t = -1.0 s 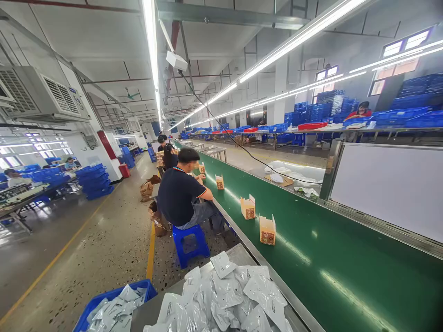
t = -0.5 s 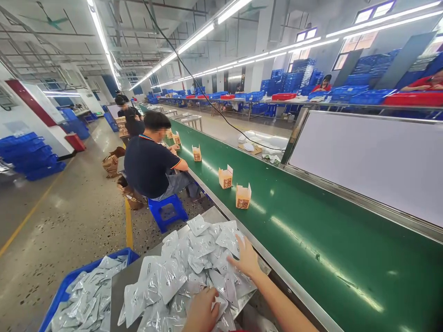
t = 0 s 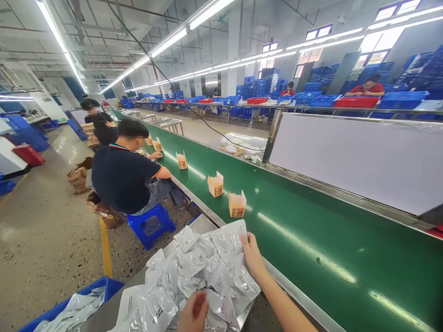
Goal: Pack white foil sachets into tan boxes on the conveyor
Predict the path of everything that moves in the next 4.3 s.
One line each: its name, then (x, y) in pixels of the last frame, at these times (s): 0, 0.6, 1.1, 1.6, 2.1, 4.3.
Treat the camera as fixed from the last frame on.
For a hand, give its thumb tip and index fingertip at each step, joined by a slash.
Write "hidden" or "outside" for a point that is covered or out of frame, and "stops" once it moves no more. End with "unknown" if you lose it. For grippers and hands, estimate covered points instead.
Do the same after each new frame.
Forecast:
white foil sachet: (230, 238) (262, 282) (276, 258) (265, 213) hidden hidden
tan cardboard box: (237, 206) (237, 206) (237, 206) (277, 202) (332, 231) (224, 173)
left hand: (207, 291)/(203, 282) (262, 281)/(251, 269) (267, 252)/(271, 250) unknown
right hand: (242, 237)/(237, 236) (270, 285)/(262, 285) (286, 269)/(271, 255) (271, 226)/(262, 220) (291, 245)/(290, 240) (303, 255)/(290, 239)

